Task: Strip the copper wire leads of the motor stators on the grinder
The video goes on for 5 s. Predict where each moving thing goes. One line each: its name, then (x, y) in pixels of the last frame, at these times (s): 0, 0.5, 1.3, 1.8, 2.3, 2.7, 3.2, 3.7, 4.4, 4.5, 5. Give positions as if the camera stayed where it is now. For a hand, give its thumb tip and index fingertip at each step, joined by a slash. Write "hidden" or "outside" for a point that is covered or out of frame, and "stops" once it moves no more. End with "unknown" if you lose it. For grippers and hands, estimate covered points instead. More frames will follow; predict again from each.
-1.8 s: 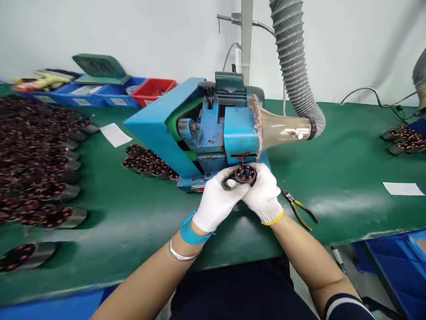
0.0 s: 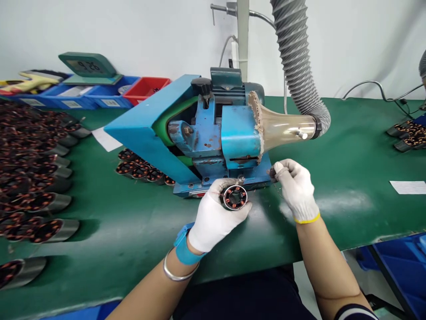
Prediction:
motor stator with copper windings: (234, 197) (238, 179) (242, 173) (242, 194) (232, 184) (237, 173) (231, 191) (157, 228) (81, 234) (81, 234) (87, 232)
motor stator with copper windings: (20, 271) (20, 271) (20, 271) (20, 271) (20, 271) (20, 271) (20, 271) (20, 271) (20, 271) (20, 271) outside
left hand: (249, 201)/(238, 185) (255, 188)/(239, 171) (260, 177)/(242, 168) (256, 203)/(241, 187) (250, 193)/(230, 175) (252, 181)/(235, 166) (246, 201)/(228, 182) (156, 240)/(130, 233) (33, 282)/outside (42, 273)/outside (28, 275)/outside
right hand: (271, 166)/(269, 177) (245, 184)/(245, 170) (257, 172)/(248, 163) (253, 184)/(247, 185) (241, 191)/(240, 175) (247, 174)/(240, 164) (240, 200)/(237, 179) (223, 228)/(218, 206) (212, 220)/(210, 206) (182, 235)/(175, 221) (80, 247)/(64, 230)

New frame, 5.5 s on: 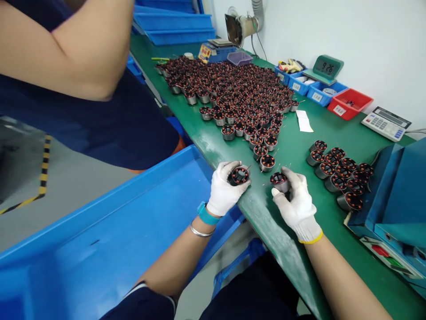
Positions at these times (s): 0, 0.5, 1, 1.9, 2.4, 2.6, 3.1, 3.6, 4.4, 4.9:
motor stator with copper windings: (280, 182) (279, 175) (279, 170) (277, 160) stops
motor stator with copper windings: (239, 176) (239, 175) (239, 176) (240, 175) (234, 162) stops
motor stator with copper windings: hidden hidden hidden hidden hidden hidden (341, 190) (328, 181) (412, 286) outside
left hand: (248, 181)/(239, 164) (249, 181)/(240, 164) (248, 181)/(239, 165) (248, 182)/(239, 164) (248, 179)/(218, 157) (286, 231)/(284, 201) (340, 211)/(326, 182) (337, 192)/(327, 172) outside/(397, 260) outside
right hand: (276, 192)/(282, 171) (275, 184)/(291, 163) (277, 184)/(282, 164) (272, 187)/(284, 161) (282, 201)/(291, 178) (298, 245)/(302, 218) (366, 318)/(361, 285) outside/(359, 286) outside outside

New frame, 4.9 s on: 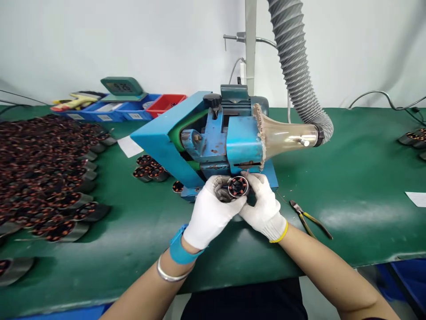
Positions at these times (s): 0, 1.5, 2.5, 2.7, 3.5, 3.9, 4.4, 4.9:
motor stator with copper windings: (238, 188) (232, 196) (232, 203) (231, 198) (246, 178) (245, 207) (243, 206) (240, 202)
left hand: (245, 196)/(230, 180) (240, 206)/(231, 183) (245, 203)/(227, 192) (246, 202)/(227, 185) (260, 181)/(243, 171) (256, 210)/(240, 192) (256, 209)/(241, 194) (252, 203)/(237, 190)
right hand: (239, 202)/(241, 173) (244, 200)/(242, 190) (263, 172)/(263, 179) (233, 214)/(236, 189) (256, 177)/(248, 170) (248, 196)/(248, 190) (263, 178)/(262, 183) (260, 177)/(262, 181)

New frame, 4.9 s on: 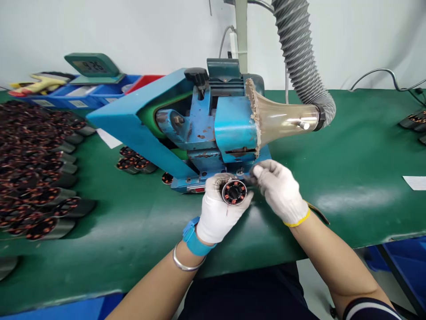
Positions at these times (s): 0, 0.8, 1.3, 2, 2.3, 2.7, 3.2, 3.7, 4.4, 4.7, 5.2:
motor stator with copper windings: (234, 192) (232, 180) (235, 169) (183, 220) (116, 197) (78, 210) stops
motor stator with copper windings: (126, 164) (126, 164) (126, 164) (126, 164) (126, 164) (118, 168) (206, 195) (233, 175) (238, 165) (229, 187) (222, 188)
left hand: (247, 192)/(230, 179) (245, 187)/(235, 168) (251, 173)/(235, 157) (188, 222)/(174, 208) (145, 197)/(107, 187) (140, 170)/(120, 163) (226, 197)/(207, 184) (243, 185)/(226, 165) (248, 174)/(230, 157) (247, 194)/(224, 174) (238, 189)/(221, 174)
right hand: (255, 164)/(258, 168) (239, 181)/(235, 169) (247, 162)/(236, 156) (221, 225)/(216, 207) (222, 219)/(218, 208) (225, 212)/(222, 204) (220, 214)/(220, 190) (242, 180)/(240, 167) (239, 173)/(241, 158) (227, 205)/(235, 175) (264, 165)/(258, 167)

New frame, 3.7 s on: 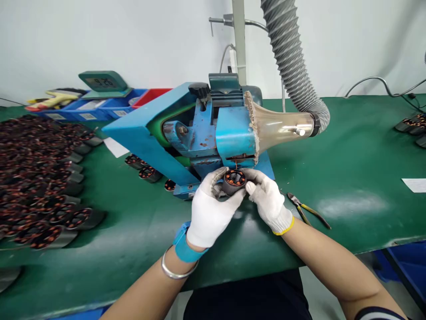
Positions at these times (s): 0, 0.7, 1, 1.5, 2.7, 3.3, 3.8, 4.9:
motor stator with copper windings: (234, 180) (237, 171) (229, 192) (222, 193) (231, 193) (237, 171) (240, 169) (235, 172)
left hand: (243, 190)/(227, 170) (248, 179)/(230, 163) (247, 199)/(225, 180) (238, 194)/(222, 180) (246, 196)/(226, 182) (249, 177)/(235, 165) (251, 177)/(234, 166) (247, 177)/(230, 169)
right hand: (242, 184)/(240, 173) (239, 178)/(241, 163) (228, 209)/(235, 180) (263, 170)/(257, 172) (236, 201)/(241, 176) (235, 180)/(236, 169) (240, 181)/(239, 169) (238, 182)/(238, 170)

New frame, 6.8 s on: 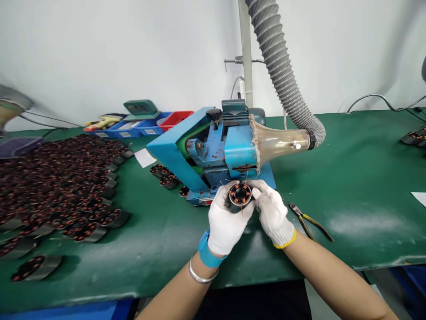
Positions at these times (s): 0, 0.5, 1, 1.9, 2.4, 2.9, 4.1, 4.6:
motor stator with copper windings: (240, 196) (154, 242) (61, 247) hidden hidden hidden hidden hidden
motor stator with copper windings: (168, 182) (168, 182) (168, 182) (168, 182) (168, 182) (160, 180) (235, 219) (247, 202)
left hand: (251, 198)/(238, 183) (169, 239)/(156, 230) (91, 237)/outside (47, 244)/outside (163, 228)/(142, 212) (176, 183)/(152, 175) (235, 199)/(229, 205) (247, 221)/(243, 192)
right hand: (254, 188)/(243, 184) (236, 211)/(230, 207) (198, 257)/(196, 237) (89, 235)/(111, 195) (192, 255)/(191, 226) (221, 236)/(218, 218) (232, 228)/(232, 202) (240, 213)/(247, 188)

